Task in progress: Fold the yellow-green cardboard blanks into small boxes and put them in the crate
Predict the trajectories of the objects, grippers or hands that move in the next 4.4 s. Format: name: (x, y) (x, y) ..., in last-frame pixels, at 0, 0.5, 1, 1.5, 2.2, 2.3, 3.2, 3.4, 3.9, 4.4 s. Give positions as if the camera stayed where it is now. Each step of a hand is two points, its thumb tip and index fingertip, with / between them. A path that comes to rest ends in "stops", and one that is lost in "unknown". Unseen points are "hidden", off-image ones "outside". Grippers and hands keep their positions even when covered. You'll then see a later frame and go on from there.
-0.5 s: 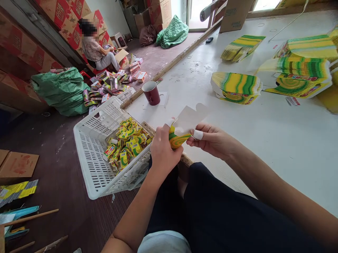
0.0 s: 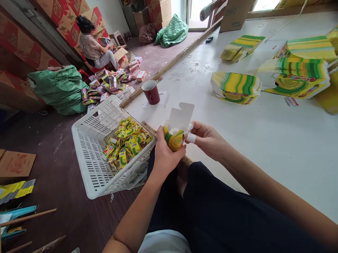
small yellow-green cardboard box: (175, 137) (181, 138) (189, 144) (186, 145) (177, 141) (177, 141) (181, 142) (184, 143) (179, 143) (176, 143)
left hand: (183, 145)/(168, 126) (190, 149)/(174, 126) (189, 152)/(185, 129) (186, 152)/(181, 133) (183, 152)/(174, 136) (184, 151)/(174, 135) (185, 152)/(175, 129) (190, 152)/(178, 129) (182, 150)/(174, 136) (181, 152)/(171, 137)
right hand: (182, 138)/(186, 135) (187, 141)/(185, 138) (186, 139)/(181, 135) (183, 131)/(184, 135) (182, 145)/(174, 146) (184, 145)/(175, 146) (178, 150)/(176, 138) (184, 136)/(180, 135) (184, 134)/(176, 130) (179, 140)/(173, 129)

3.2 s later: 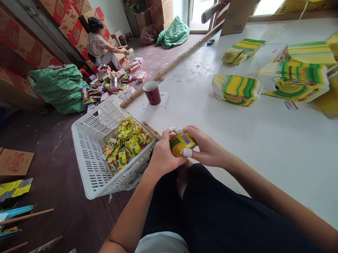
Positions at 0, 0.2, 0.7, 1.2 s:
left hand: (186, 154)/(176, 131) (190, 153)/(179, 130) (182, 151)/(174, 137) (181, 154)/(172, 138)
right hand: (179, 151)/(177, 139) (185, 137)/(181, 136) (184, 136)/(177, 131) (180, 142)/(174, 130)

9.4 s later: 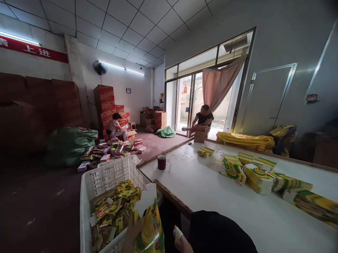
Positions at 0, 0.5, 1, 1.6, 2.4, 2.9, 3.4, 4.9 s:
stack of yellow-green cardboard blanks: hidden (161, 222) (160, 228) (162, 231) (166, 234) (169, 237) outside (161, 228)

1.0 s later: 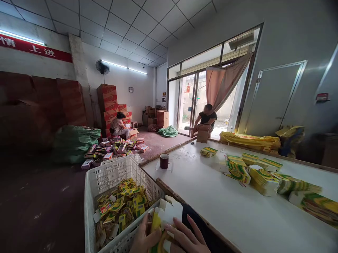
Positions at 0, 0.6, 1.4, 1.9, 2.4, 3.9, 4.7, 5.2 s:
stack of yellow-green cardboard blanks: (163, 226) (165, 230) (169, 232) (171, 235) (170, 251) (164, 226) (159, 225) (157, 228)
left hand: (156, 224)/(159, 212) (163, 238)/(162, 215) (163, 233)/(165, 219) (172, 248)/(172, 228) (164, 235)/(167, 224) (160, 215)/(150, 214) (151, 211)/(145, 212) (148, 212)/(152, 211)
right hand: (171, 247)/(169, 243) (172, 248)/(169, 242) (173, 248)/(170, 242) (174, 238)/(165, 225) outside (177, 242)/(170, 244) (175, 243)/(173, 249) (183, 250)/outside

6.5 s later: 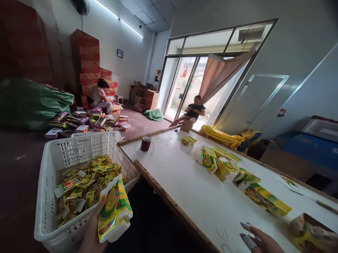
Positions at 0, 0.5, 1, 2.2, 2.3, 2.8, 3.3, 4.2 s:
stack of yellow-green cardboard blanks: hidden hidden hidden (163, 194) (165, 187) (168, 173) (168, 173) (172, 167)

